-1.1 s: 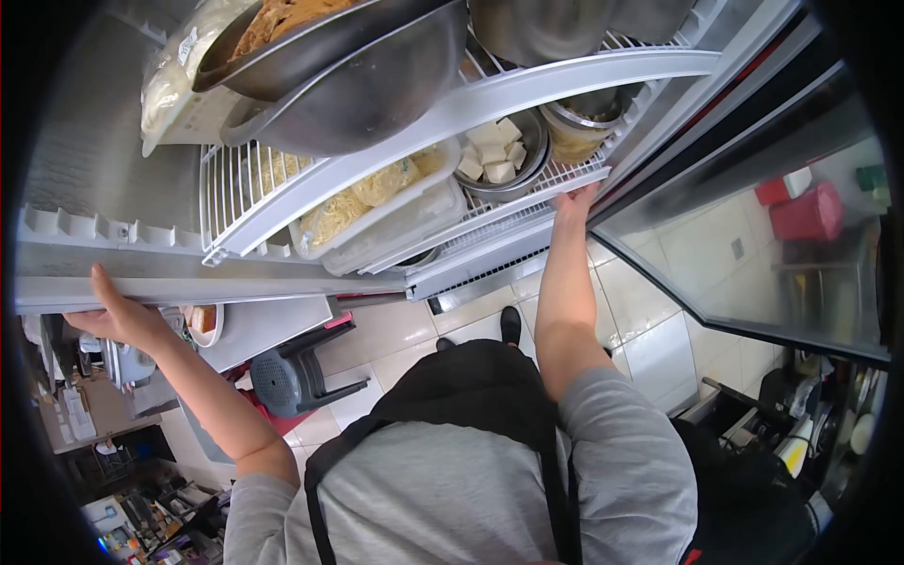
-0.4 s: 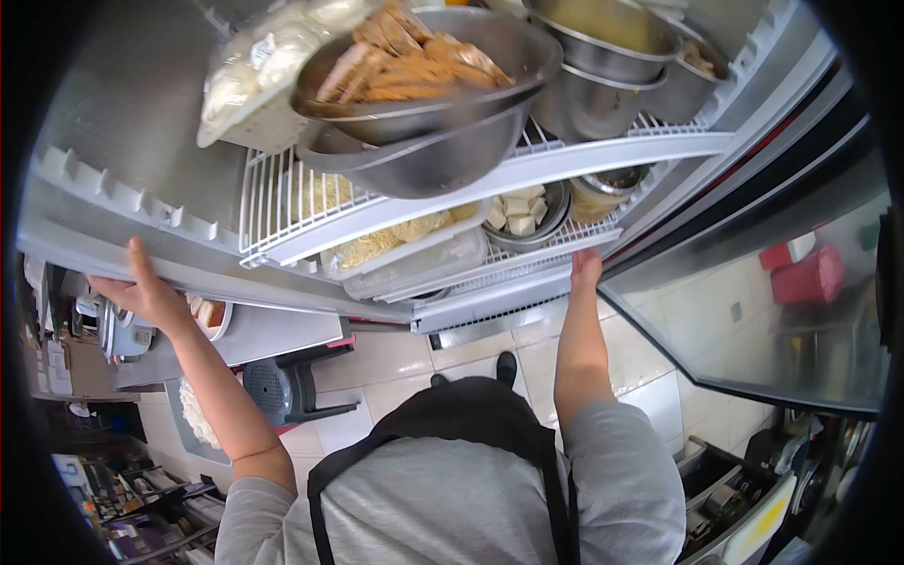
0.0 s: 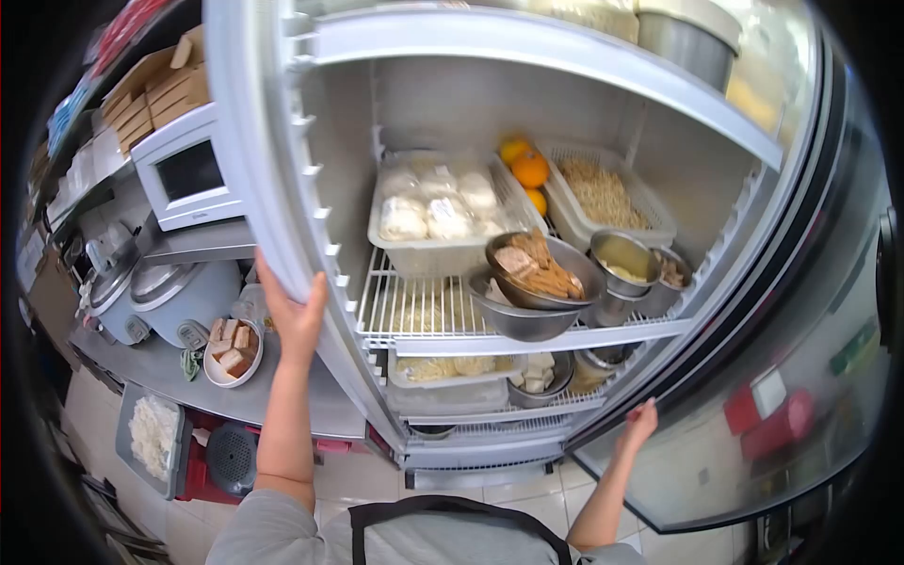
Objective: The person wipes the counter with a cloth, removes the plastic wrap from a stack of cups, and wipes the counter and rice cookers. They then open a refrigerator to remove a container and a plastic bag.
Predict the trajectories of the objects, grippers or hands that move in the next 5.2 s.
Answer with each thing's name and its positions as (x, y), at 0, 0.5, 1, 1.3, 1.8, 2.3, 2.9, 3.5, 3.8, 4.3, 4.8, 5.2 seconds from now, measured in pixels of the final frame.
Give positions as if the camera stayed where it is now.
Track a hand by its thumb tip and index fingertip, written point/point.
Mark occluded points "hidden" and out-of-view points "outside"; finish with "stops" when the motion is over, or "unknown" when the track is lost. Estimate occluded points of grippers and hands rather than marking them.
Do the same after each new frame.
knotted plastic bag of white buns: hidden outside outside outside outside outside outside outside (152, 330) (285, 393) (304, 399) (304, 399)
translucent plastic container with red label: hidden (242, 15) (242, 15) (242, 15) (242, 15) (242, 15) (242, 15) (242, 15) (242, 15) (242, 15) outside hidden
right hand: (653, 396)/(640, 408) outside outside unknown

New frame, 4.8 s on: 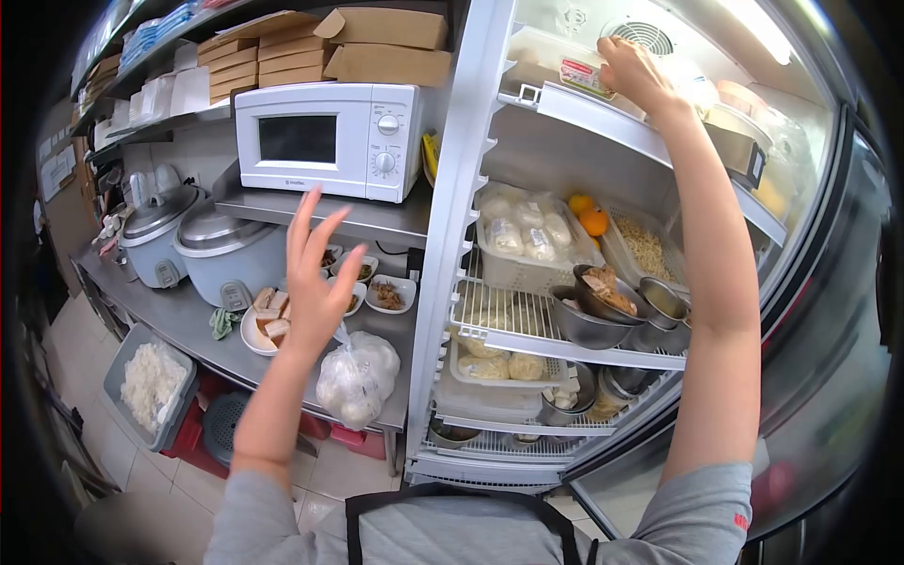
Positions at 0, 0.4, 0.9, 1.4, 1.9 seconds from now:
translucent plastic container with red label: (576, 71) (664, 93) (756, 155) (650, 28) outside
left hand: (355, 247)/(345, 207) (587, 73)/(612, 24) (648, 53)/outside unknown
right hand: (612, 67)/(609, 56) (641, 59)/(639, 46) (755, 139)/(757, 92) (748, 176)/(756, 131) (779, 149)/(783, 145)

